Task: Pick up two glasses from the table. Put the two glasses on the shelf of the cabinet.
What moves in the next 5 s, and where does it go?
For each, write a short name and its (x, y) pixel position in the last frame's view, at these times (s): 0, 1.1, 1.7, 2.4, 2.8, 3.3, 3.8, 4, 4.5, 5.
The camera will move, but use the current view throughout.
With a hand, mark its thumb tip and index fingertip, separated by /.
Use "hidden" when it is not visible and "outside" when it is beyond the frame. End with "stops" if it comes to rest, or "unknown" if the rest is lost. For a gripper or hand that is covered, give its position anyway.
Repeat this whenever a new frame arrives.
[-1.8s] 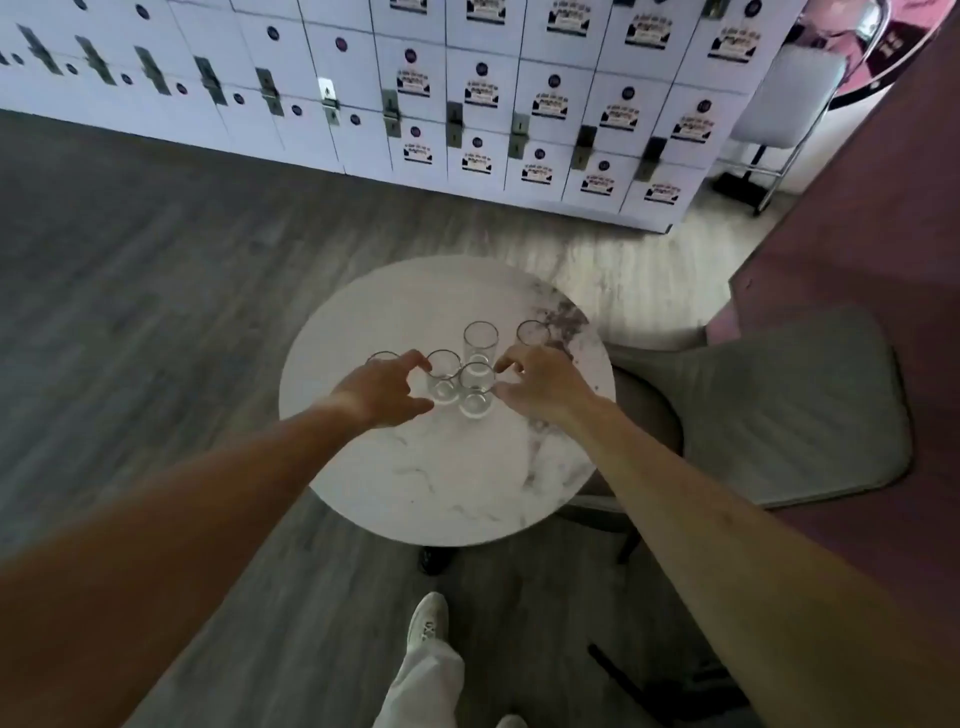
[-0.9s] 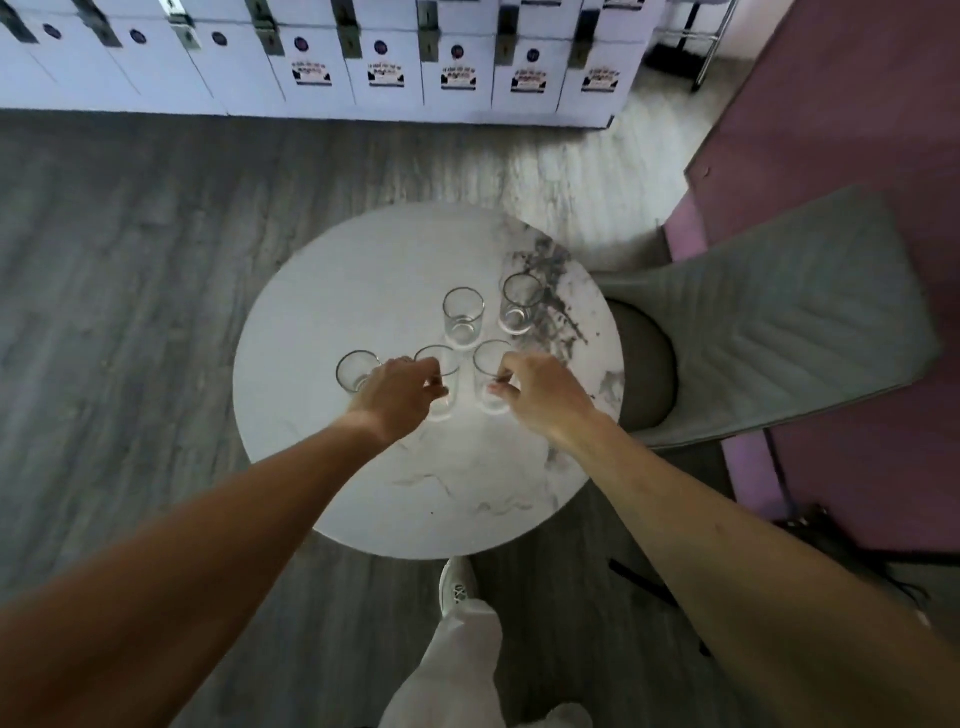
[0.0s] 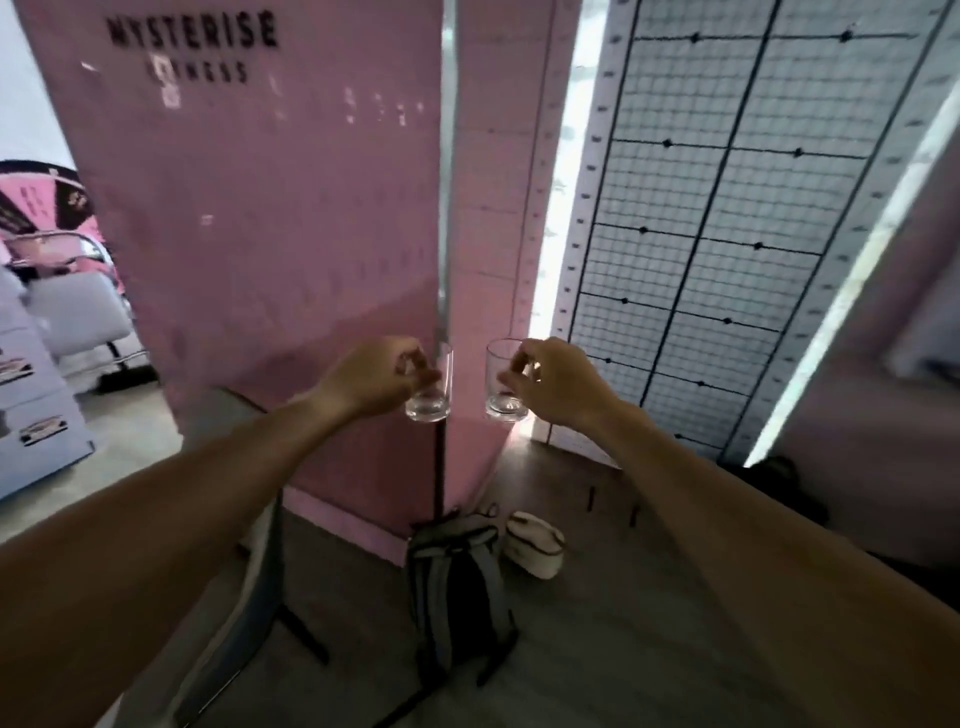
clear drinking glass: (429, 383) outside outside outside outside outside outside outside outside outside
clear drinking glass: (507, 380) outside outside outside outside outside outside outside outside outside
left hand: (435, 378)/(423, 379) outside outside outside outside outside outside outside outside outside
right hand: (500, 377)/(513, 381) outside outside outside outside outside outside outside outside outside

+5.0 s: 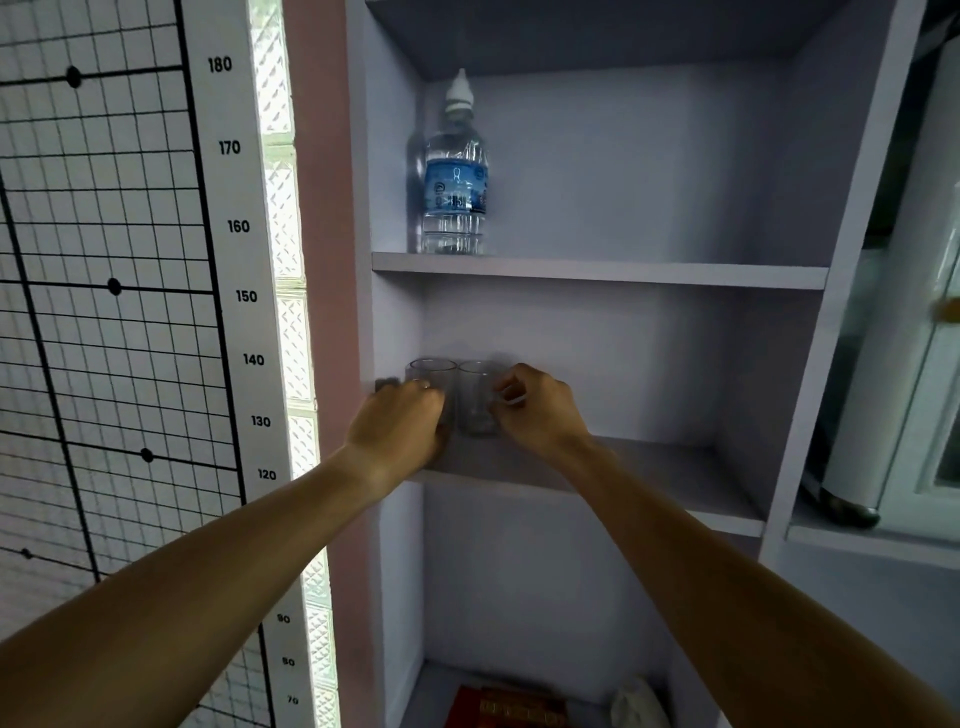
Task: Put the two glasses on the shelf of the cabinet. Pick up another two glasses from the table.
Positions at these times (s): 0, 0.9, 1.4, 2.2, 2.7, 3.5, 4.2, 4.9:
left hand: (438, 418)/(426, 415) (439, 431)/(424, 435) outside unknown
right hand: (494, 408)/(495, 394) (487, 422)/(477, 403) (13, 526)/(32, 498) unknown

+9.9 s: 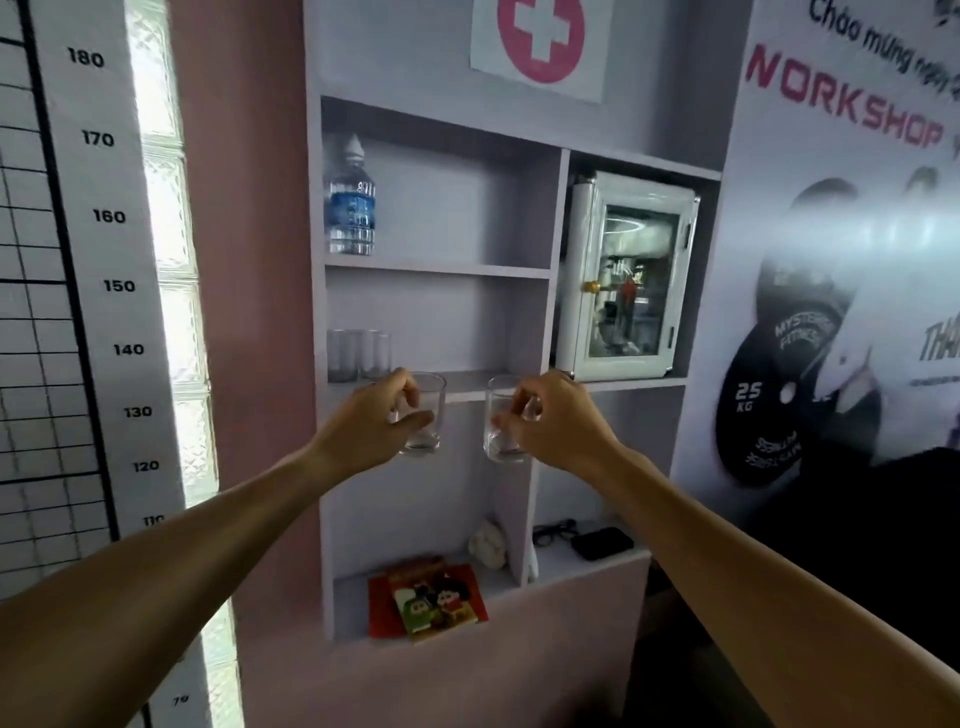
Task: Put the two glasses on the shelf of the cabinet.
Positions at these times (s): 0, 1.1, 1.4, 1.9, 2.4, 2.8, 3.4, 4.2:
clear drinking glass: (422, 414) (370, 364) (368, 360) (358, 358) (353, 361) (353, 361) hidden hidden
clear drinking glass: (509, 419) (409, 363) (395, 358) (379, 360) (378, 360) (378, 360) hidden hidden
left hand: (432, 413)/(414, 403) (379, 362)/(369, 356) (383, 361)/(357, 338) (363, 358)/(352, 337) (342, 394)/(326, 392) (5, 668)/outside unknown
right hand: (492, 414)/(513, 420) (411, 359)/(422, 359) (397, 357)/(408, 346) (395, 359)/(401, 340) (375, 371)/(393, 365) (124, 564)/(138, 546) unknown

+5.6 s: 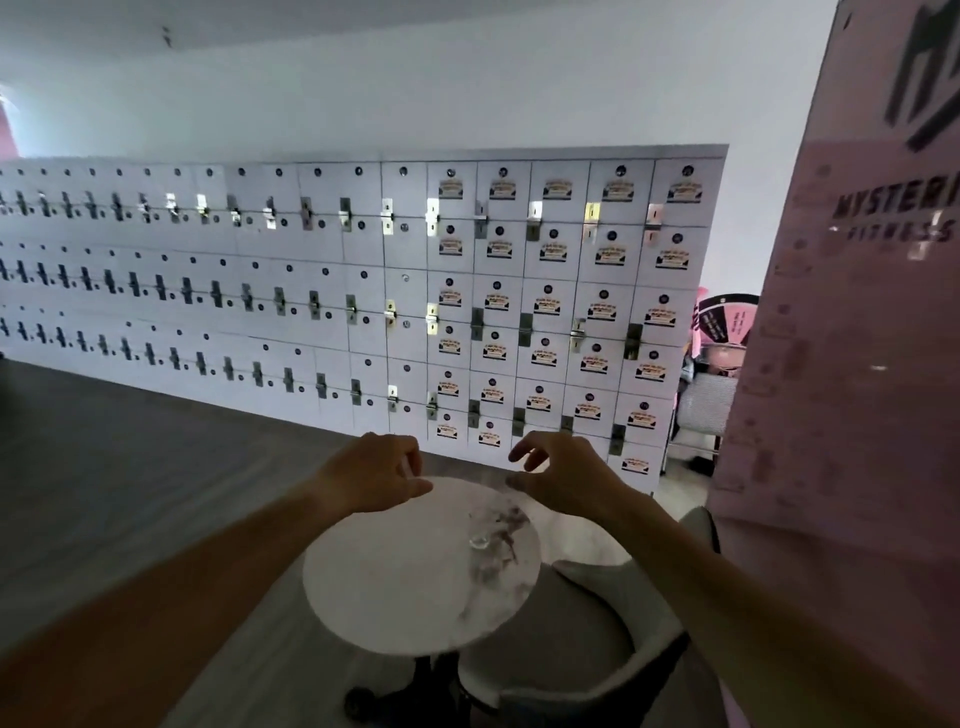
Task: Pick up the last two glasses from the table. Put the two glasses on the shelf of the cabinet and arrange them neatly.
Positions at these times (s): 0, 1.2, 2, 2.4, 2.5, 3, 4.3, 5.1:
clear drinking glass: (480, 530) (480, 530) (506, 475) (589, 416) (628, 415) (859, 633) hidden hidden
left hand: (432, 481)/(418, 472) (463, 502)/(463, 496) (501, 482)/(504, 463) (577, 433)/(585, 405) (604, 434)/(615, 402) (776, 679)/(871, 621) unknown
right hand: (503, 473)/(507, 456) (479, 491)/(482, 490) (505, 464)/(509, 465) (584, 411)/(589, 411) (616, 410)/(622, 411) (815, 635)/(842, 643) unknown

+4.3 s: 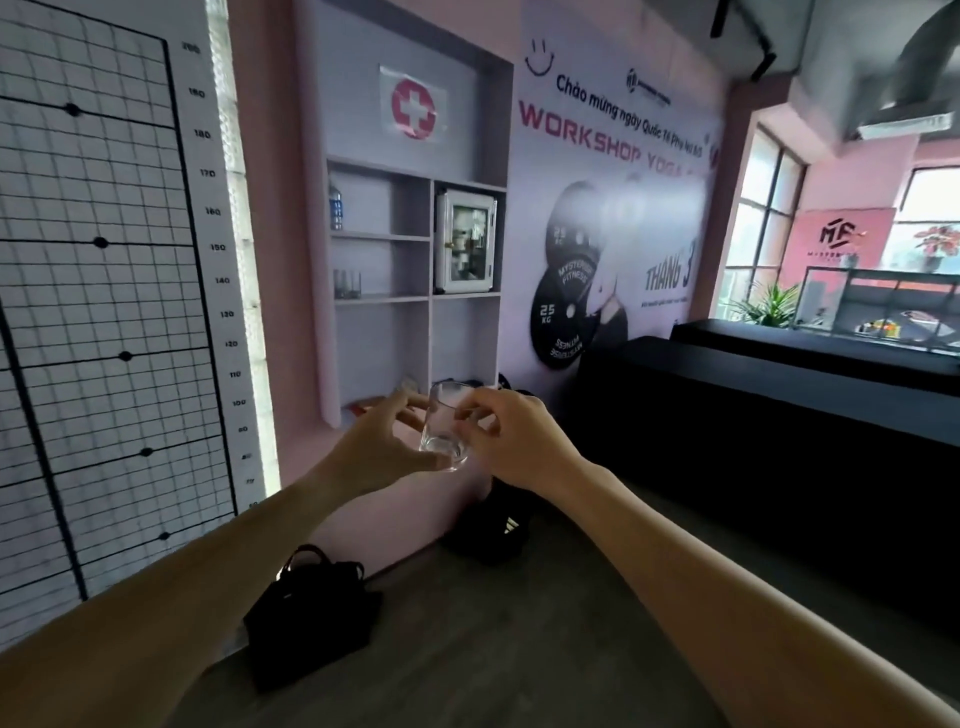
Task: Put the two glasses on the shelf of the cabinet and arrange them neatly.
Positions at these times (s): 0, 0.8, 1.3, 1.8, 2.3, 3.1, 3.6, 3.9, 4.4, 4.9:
clear drinking glass: (447, 425) (474, 335) (453, 326) (427, 301) (401, 289) (377, 282) (368, 280) (366, 280) (369, 278) (373, 275)
left hand: (459, 464)/(435, 409) (483, 353)/(467, 328) (461, 338)/(447, 319) (433, 313)/(422, 296) (407, 297)/(393, 284) (386, 285)/(371, 288) (378, 286)/(370, 285) (379, 289)/(371, 283) (371, 289)/(369, 290) (368, 287)/(362, 282)
right hand: (456, 426)/(456, 421) (482, 332)/(481, 332) (456, 322)/(457, 322) (432, 298)/(432, 299) (405, 285)/(405, 285) (377, 279)/(376, 278) (372, 279)/(373, 274) (376, 278)/(368, 277) (370, 276)/(365, 273) (364, 279)/(366, 277)

